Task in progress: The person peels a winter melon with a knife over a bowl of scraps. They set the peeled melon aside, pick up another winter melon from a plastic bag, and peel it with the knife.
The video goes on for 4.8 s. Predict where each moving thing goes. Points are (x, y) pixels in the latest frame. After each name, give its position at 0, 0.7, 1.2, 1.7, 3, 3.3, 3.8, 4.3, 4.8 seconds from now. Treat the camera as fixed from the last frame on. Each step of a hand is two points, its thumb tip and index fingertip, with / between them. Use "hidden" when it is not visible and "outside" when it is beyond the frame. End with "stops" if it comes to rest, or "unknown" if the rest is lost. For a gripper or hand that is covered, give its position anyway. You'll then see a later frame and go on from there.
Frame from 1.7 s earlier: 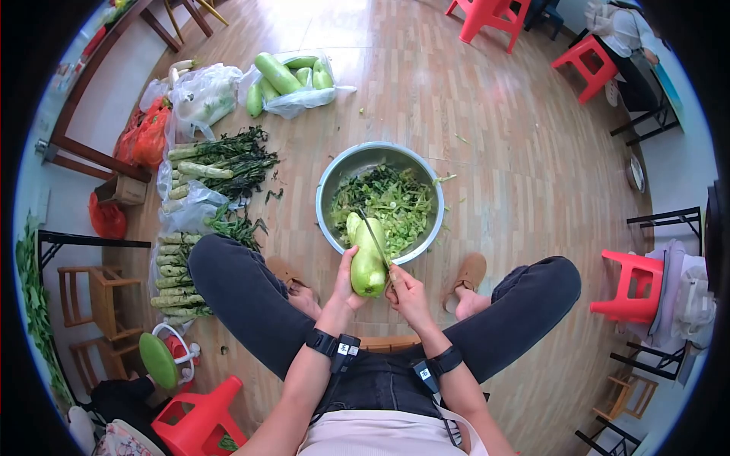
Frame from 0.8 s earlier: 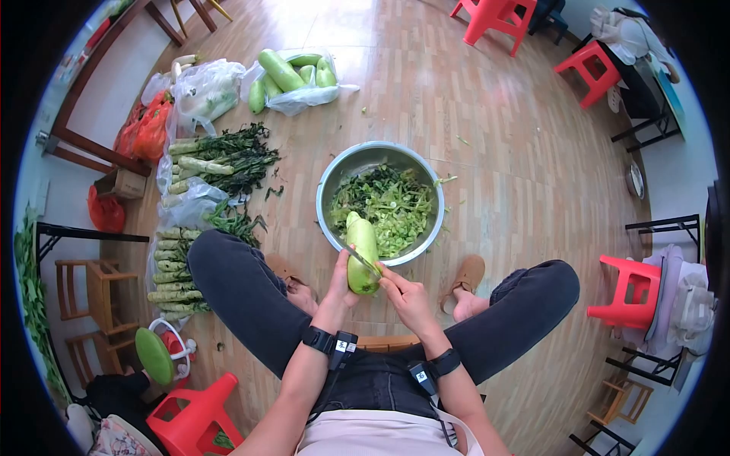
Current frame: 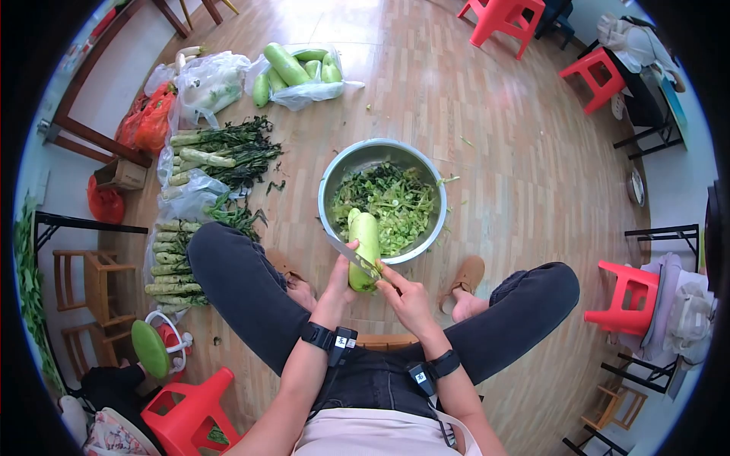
steel kitchen knife: (356, 258) (355, 269) (355, 257) (367, 257) (361, 254) (368, 256) (371, 250) (362, 262) (389, 241)
right hand: (382, 284)/(382, 263) (376, 291)/(380, 265) (376, 286)/(380, 266) (389, 279)/(389, 263) (385, 283)/(385, 265) (384, 280)/(386, 262) (388, 279)/(389, 262) (384, 292)/(387, 268) (397, 269)/(389, 262)

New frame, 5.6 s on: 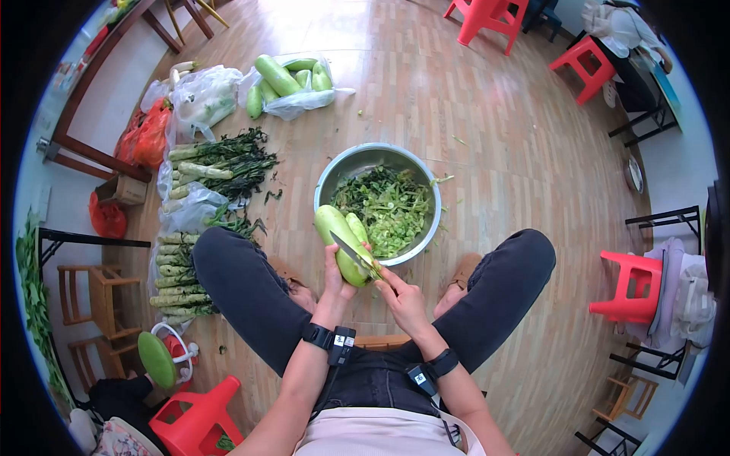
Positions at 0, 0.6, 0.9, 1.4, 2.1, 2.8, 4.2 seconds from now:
steel kitchen knife: (355, 255) (380, 241) (365, 259) (347, 261) (387, 241) (347, 259) (367, 256)
right hand: (379, 285)/(380, 266) (391, 264)/(378, 264) (378, 279)/(381, 256) (371, 284)/(371, 264) (393, 263)/(381, 262) (374, 285)/(373, 265) (376, 273)/(375, 259)

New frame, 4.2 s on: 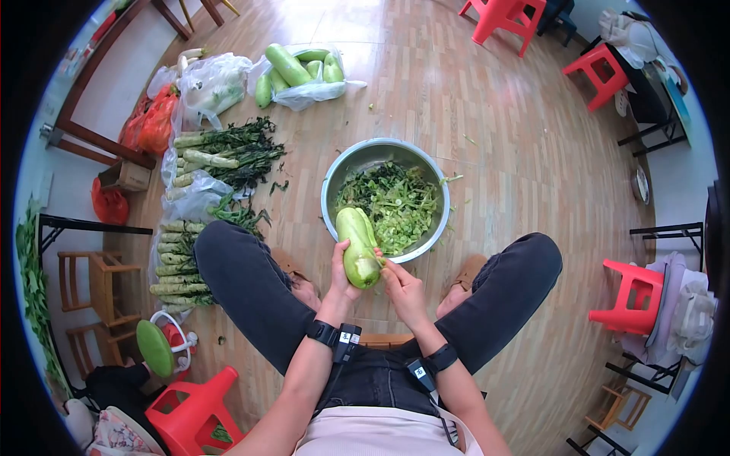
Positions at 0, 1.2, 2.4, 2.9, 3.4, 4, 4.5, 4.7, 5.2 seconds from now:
steel kitchen knife: (375, 255) (384, 257) (355, 262) (355, 272) (368, 257) (351, 266) (350, 275) (349, 271) (391, 245)
right hand: (384, 273)/(383, 258) (390, 274)/(386, 259) (382, 288)/(384, 264) (383, 295)/(380, 271) (381, 277)/(381, 261) (377, 291)/(378, 267) (376, 295)/(376, 273) (375, 294)/(375, 272) (397, 270)/(389, 262)

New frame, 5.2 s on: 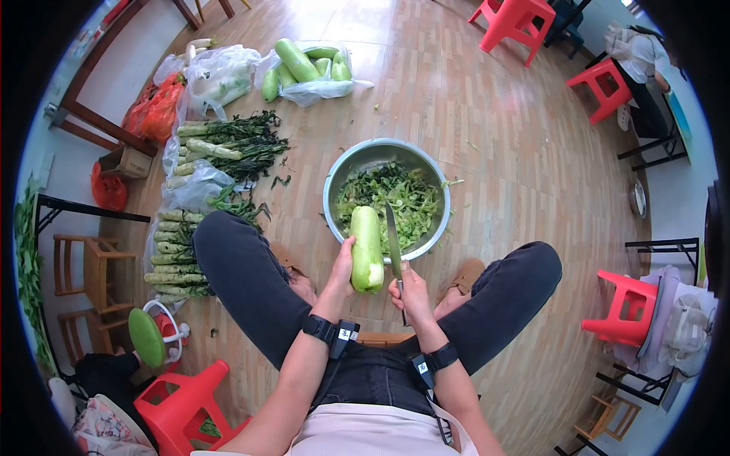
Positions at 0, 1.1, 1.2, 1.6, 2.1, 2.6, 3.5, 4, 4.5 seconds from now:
pale green winter melon: (366, 249) (367, 249) (368, 249) (377, 260) (367, 255) stops
steel kitchen knife: (394, 243) (347, 276) (347, 276) (360, 257) (342, 281) (345, 278) (356, 258) (352, 263) (349, 268)
left hand: (353, 237)/(373, 243) (357, 238)/(374, 242) (358, 238)/(375, 241) (372, 248)/(383, 252) (362, 238)/(379, 244) (365, 242)/(381, 250) (356, 240)/(371, 245) (367, 245)/(378, 251) (362, 242)/(379, 250)
right hand: (398, 268)/(390, 259) (376, 298)/(378, 269) (374, 299)/(376, 269) (383, 283)/(385, 261) (372, 301)/(372, 271) (373, 300)/(374, 271) (382, 283)/(385, 262) (379, 289)/(381, 264) (373, 292)/(377, 267)

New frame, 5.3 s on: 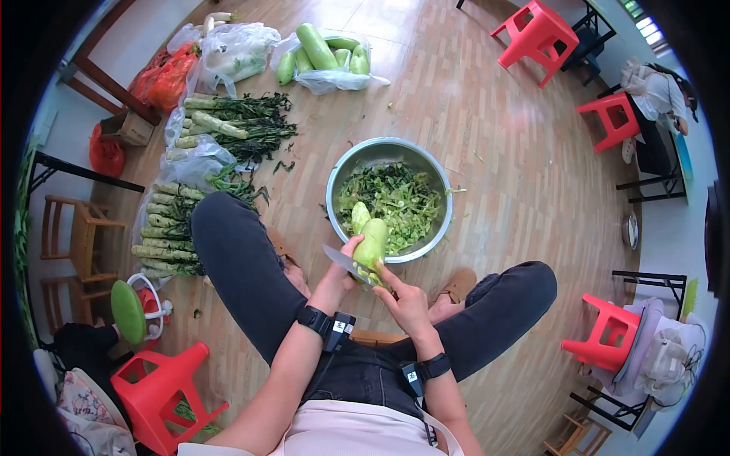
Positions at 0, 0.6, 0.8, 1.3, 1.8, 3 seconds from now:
steel kitchen knife: (351, 264) (351, 266) (355, 259) (401, 265) (358, 275) (384, 246)
left hand: (358, 235)/(377, 241) (367, 240)/(383, 247) (366, 239)/(382, 249) (356, 235)/(375, 243) (371, 245)/(386, 255) (363, 241)/(380, 250)
right hand: (376, 290)/(380, 265) (374, 294)/(380, 268) (376, 288)/(383, 265) (399, 277)/(401, 261) (388, 297)/(387, 271) (395, 272)/(387, 265)

